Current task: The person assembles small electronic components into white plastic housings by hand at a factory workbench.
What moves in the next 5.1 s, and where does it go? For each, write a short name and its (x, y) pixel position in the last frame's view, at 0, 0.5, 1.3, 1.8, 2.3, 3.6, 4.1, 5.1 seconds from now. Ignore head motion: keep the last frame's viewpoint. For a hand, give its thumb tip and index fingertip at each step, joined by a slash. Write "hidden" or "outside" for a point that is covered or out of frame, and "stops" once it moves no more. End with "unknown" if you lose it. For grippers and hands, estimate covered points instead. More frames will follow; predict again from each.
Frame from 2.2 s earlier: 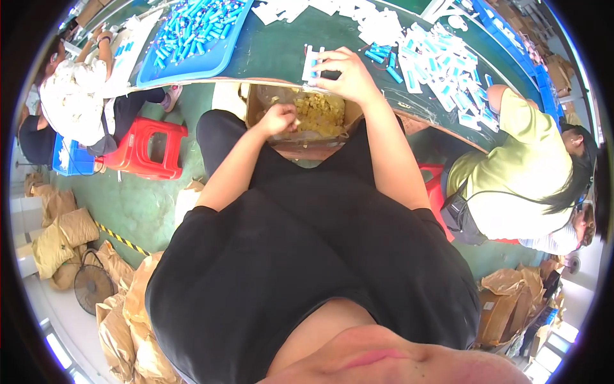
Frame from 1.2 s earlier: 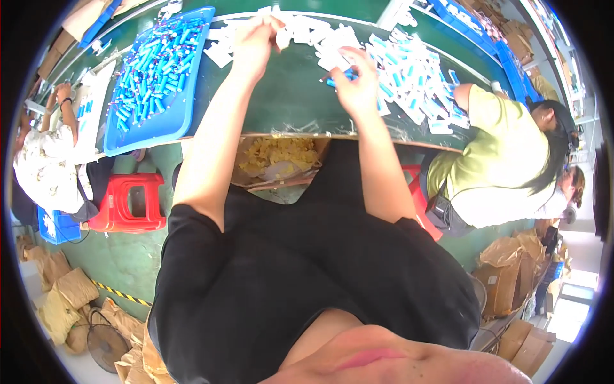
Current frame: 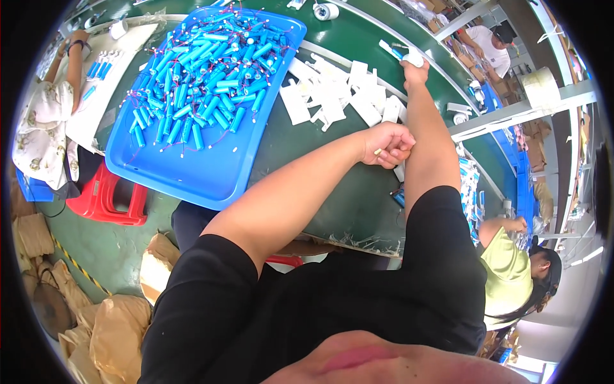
round white lamp body: (413, 57) (422, 61) (433, 70) (433, 70) (433, 70) (433, 70) (433, 70) hidden
round white lamp body: (460, 115) (460, 115) (448, 106) (462, 105) (478, 144) (478, 144) (478, 144) hidden
flat white plastic housing: hidden hidden hidden hidden hidden (307, 83) (316, 162) (334, 213)
blue battery with wire: hidden hidden hidden hidden hidden (399, 218) (391, 221) (364, 193)
left hand: (411, 140)/(400, 147) (431, 149)/(419, 156) (414, 156)/(403, 159) (434, 161)/(421, 165) (416, 179)/(397, 181) (286, 107)/(305, 93) (314, 165)/(315, 158) (328, 206)/(326, 205)
right hand: (398, 59)/(419, 56) (414, 57)/(418, 53) (446, 106)/(449, 103) (467, 106)/(480, 99) (396, 244)/(401, 239) (395, 223)/(403, 213) (385, 231)/(392, 216) (357, 198)/(360, 186)

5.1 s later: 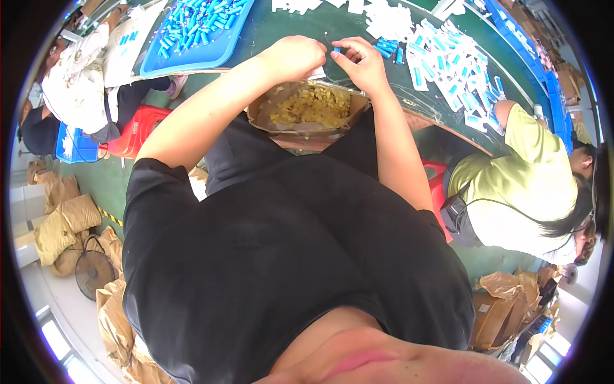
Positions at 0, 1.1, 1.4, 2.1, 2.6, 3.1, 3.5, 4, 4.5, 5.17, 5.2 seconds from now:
flat white plastic housing: (316, 71) (314, 63) (311, 62) (347, 50) (463, 67) hidden hidden hidden hidden hidden hidden
blue battery with wire: (338, 50) (320, 66) (315, 66) (351, 53) (466, 71) hidden hidden hidden hidden hidden hidden
flat white plastic housing: hidden hidden hidden (305, 0) (326, 43) (317, 61) (321, 71) (320, 67) (313, 60) stops
blue battery with wire: hidden hidden hidden hidden (382, 51) (372, 55) (352, 65) (376, 54) (399, 36) (316, 64) (315, 64)
left hand: (308, 66)/(306, 65) (274, 101)/(277, 102) (281, 96)/(281, 94) (308, 9)/outside (319, 45)/(320, 37) (311, 71)/(315, 70) (312, 63)/(312, 62) (313, 60)/(318, 54) (284, 86)/(296, 91) (298, 115)/(300, 113) (298, 114)/(299, 112)
right hand: (332, 55)/(332, 45) (322, 77)/(317, 64) (321, 81)/(314, 66) (345, 67)/(348, 52) (455, 64)/(466, 56) (370, 60)/(372, 54) (357, 73)/(351, 64) (382, 60)/(380, 53) (386, 39)/(394, 31) (326, 77)/(318, 63) (325, 78)/(318, 64)

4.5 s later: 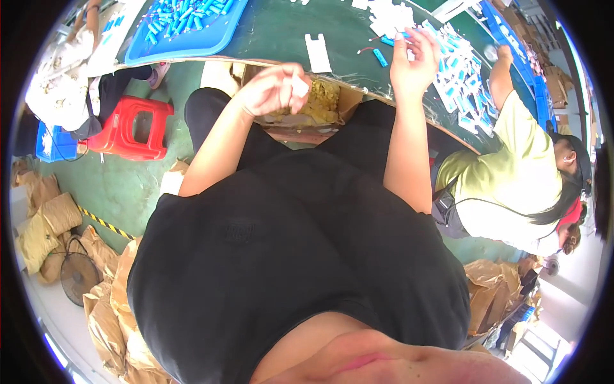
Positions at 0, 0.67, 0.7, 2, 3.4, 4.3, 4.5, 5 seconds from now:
blue battery with wire: (406, 36) (319, 57) (318, 57) hidden hidden hidden hidden hidden
flat white plastic housing: hidden hidden hidden (380, 20) (336, 57) (333, 56) (334, 56) (338, 58)
blue battery with wire: hidden hidden hidden (386, 53) (374, 65) (380, 62) (377, 66) (385, 64)
left hand: (286, 78)/(297, 84) (287, 107)/(289, 104) (287, 106)/(288, 104) (371, 21)/(383, 18) (324, 59)/(324, 59) (328, 50)/(332, 44) (333, 43)/(333, 37) (338, 47)/(342, 41)
right hand: (390, 37)/(399, 31) (326, 71)/(319, 56) (325, 72)/(318, 57) (364, 68)/(365, 56) (380, 64)/(381, 58) (375, 70)/(376, 54) (371, 70)/(370, 58) (381, 63)/(378, 55)

